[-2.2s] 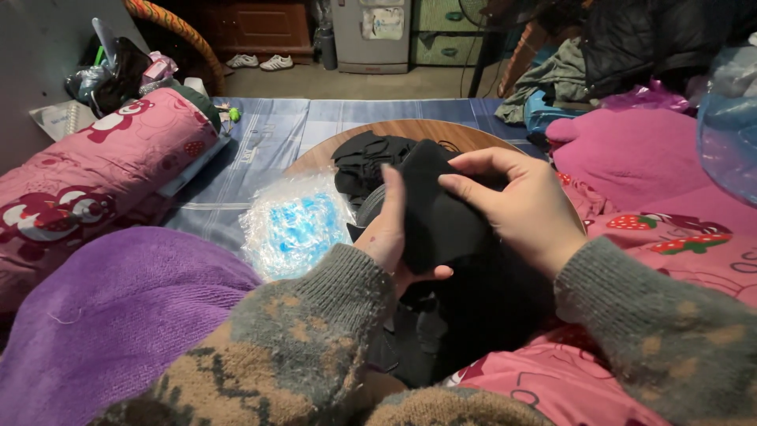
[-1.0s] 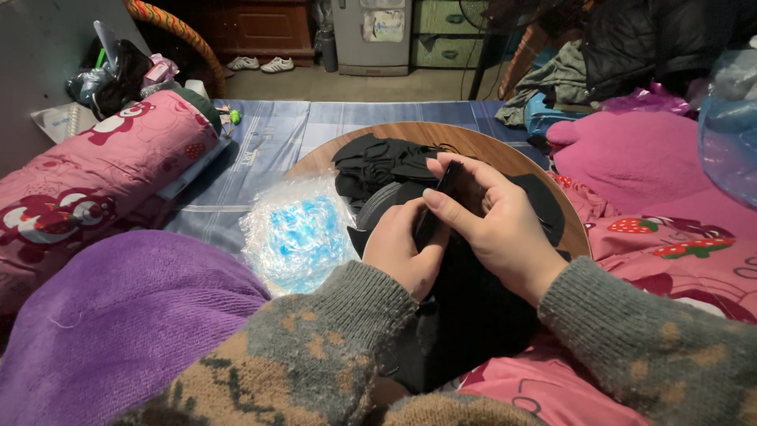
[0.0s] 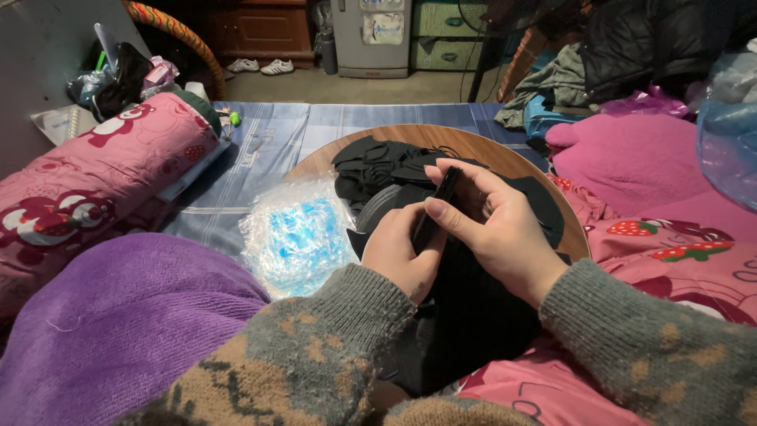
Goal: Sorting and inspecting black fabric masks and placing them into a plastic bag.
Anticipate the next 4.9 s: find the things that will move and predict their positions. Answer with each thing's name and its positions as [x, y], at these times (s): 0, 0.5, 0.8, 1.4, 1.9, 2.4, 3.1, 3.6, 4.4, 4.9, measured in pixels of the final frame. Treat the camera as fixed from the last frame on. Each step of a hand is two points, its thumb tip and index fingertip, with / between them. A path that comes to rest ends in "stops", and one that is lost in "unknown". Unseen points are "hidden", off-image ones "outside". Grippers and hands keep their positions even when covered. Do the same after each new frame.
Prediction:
stack of black fabric masks: [438, 208] [435, 215] [427, 198] [419, 208] [406, 218] [417, 223] [428, 230] [438, 229] [419, 215] [327, 158]
black fabric mask: hidden hidden hidden hidden [469, 204] [500, 146] [443, 221] hidden hidden hidden
left hand: [447, 232]/[436, 207] [436, 230]/[433, 234] [436, 203]/[441, 220] [389, 185]/[380, 205] [395, 198]/[384, 219] [397, 190]/[411, 212] [399, 183]/[422, 222] [445, 209]/[433, 220] [416, 189]/[406, 208] [308, 144]/[315, 160]
right hand: [427, 205]/[438, 161] [422, 208]/[415, 174] [441, 200]/[455, 122] [471, 221]/[490, 167] [481, 195]/[483, 188] [538, 129]/[545, 118] [444, 198]/[445, 180] [444, 199]/[441, 182] [452, 214]/[452, 177] [394, 257]/[402, 225]

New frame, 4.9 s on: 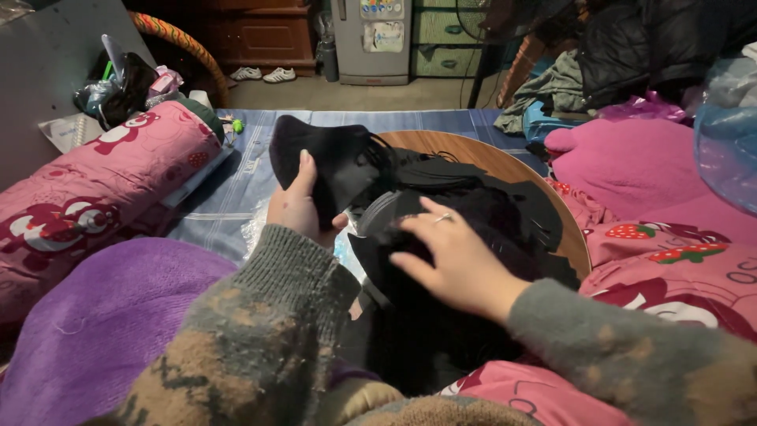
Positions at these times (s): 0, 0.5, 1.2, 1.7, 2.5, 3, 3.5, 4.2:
stack of black fabric masks: [329, 163] [345, 174] [322, 174] [359, 188] [404, 216] [425, 231] [436, 228] [432, 226]
black fabric mask: hidden hidden hidden [471, 236] [486, 176] [443, 217] hidden hidden
left hand: [311, 149]/[318, 165] [333, 153]/[337, 170] [304, 158]/[309, 173] [355, 167]/[354, 183] [395, 186]/[408, 200] [382, 187]/[446, 209] [384, 177]/[429, 208] [445, 210]/[441, 219]
right hand: [395, 259]/[402, 228] [387, 263]/[397, 244] [542, 152]/[545, 153] [494, 245]/[471, 206] [497, 132]/[506, 135] [448, 174]/[451, 178] [446, 175]/[456, 176] [442, 189]/[435, 181]

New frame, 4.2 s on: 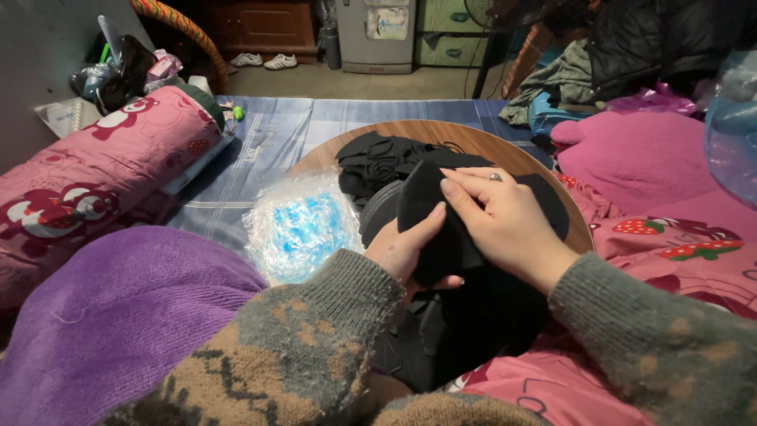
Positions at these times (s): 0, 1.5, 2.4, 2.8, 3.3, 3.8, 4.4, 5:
stack of black fabric masks: [438, 219] [370, 194] [378, 198] [388, 200] [391, 200] [439, 226] [434, 221] [439, 220]
black fabric mask: hidden [511, 262] [537, 194] [500, 163] [420, 179] hidden hidden hidden
black fabric mask: hidden hidden hidden hidden hidden [498, 232] [501, 177] [448, 211]
left hand: [452, 203]/[447, 212] [363, 174]/[359, 199] [364, 180]/[382, 203] [377, 178]/[396, 201] [385, 178]/[376, 194] [453, 213]/[446, 227] [426, 187]/[446, 218] [390, 175]/[453, 201]
right hand: [449, 181]/[442, 172] [516, 271]/[520, 238] [564, 149]/[572, 155] [538, 163]/[537, 149] [455, 190]/[454, 179] [487, 199]/[489, 191] [514, 151]/[512, 152] [460, 185]/[465, 186]

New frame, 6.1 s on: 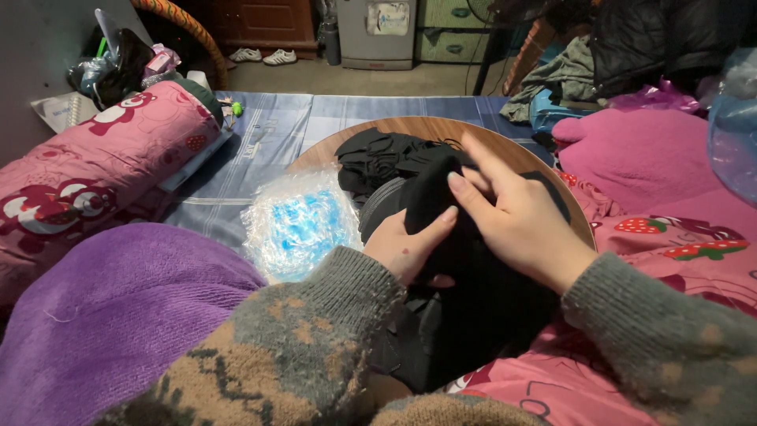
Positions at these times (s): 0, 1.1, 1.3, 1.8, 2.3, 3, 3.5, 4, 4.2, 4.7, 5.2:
stack of black fabric masks: [440, 207] [428, 195] [460, 216] [478, 198] [478, 203] [479, 205] [472, 214] [471, 216] [474, 215] [479, 216] [480, 203]
clear plastic bag with blue print: hidden hidden hidden [306, 224] [307, 222] [319, 239] [380, 169] [406, 188] [403, 213] [407, 215] [415, 180]
left hand: [464, 211]/[453, 224] [430, 180]/[417, 199] [471, 217]/[455, 246] [330, 260]/[310, 277] [314, 251]/[301, 261] [288, 226]/[273, 229] [378, 176]/[372, 179] [442, 246]/[423, 203] [364, 241]/[331, 196] [295, 242]/[277, 241] [421, 197]/[408, 214]
right hand: [456, 180]/[461, 140] [498, 173]/[478, 160] [457, 195]/[449, 210] [499, 166]/[501, 195] [491, 169]/[485, 189] [494, 171]/[488, 189] [476, 179]/[455, 195] [477, 186]/[454, 210] [479, 184]/[457, 208] [481, 182]/[461, 205] [497, 166]/[472, 182]

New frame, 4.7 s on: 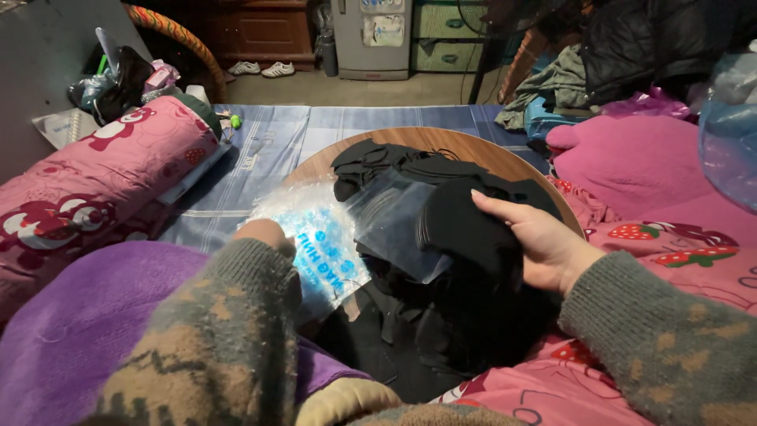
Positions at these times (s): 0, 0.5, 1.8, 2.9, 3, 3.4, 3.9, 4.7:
stack of black fabric masks: [471, 225] [471, 212] [454, 232] [459, 218] [460, 217] [450, 199] [455, 212] [468, 229]
clear plastic bag with blue print: [400, 225] [406, 190] [431, 175] [401, 158] [396, 162] [415, 179] [418, 193] [481, 226]
left hand: [292, 253]/[274, 252] [412, 207]/[401, 223] [405, 201]/[425, 189] [434, 222]/[448, 188] [425, 215]/[435, 180] [469, 244]/[484, 204] [466, 245]/[483, 211] [420, 211]/[421, 178]
right hand: [472, 191]/[453, 213] [485, 176]/[462, 191] [443, 232]/[431, 216] [460, 181]/[451, 189] [455, 188]/[449, 189] [453, 193]/[452, 190] [451, 215]/[429, 210] [465, 217]/[467, 200]

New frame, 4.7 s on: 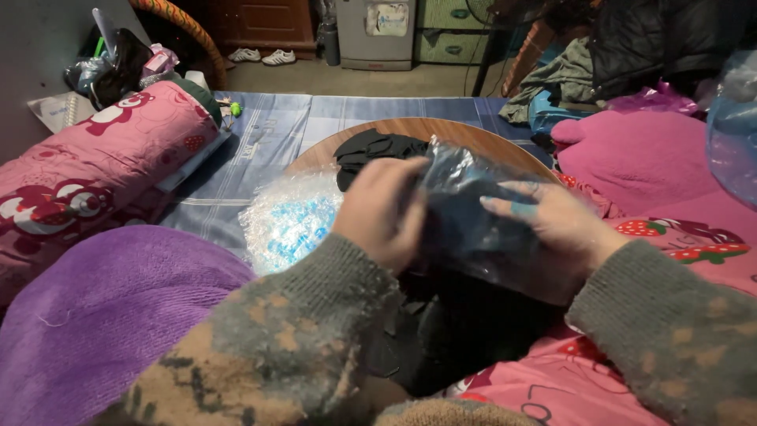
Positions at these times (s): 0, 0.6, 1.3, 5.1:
stack of black fabric masks: [473, 222] [454, 238] [440, 190] hidden
clear plastic bag with blue print: [487, 219] [472, 237] [444, 184] hidden
left hand: [426, 202]/[428, 169] [439, 225]/[426, 226] [421, 167]/[414, 159] [421, 224]/[429, 227]
right hand: [471, 210]/[473, 193] [477, 214]/[473, 211] [483, 211]/[460, 199] unknown

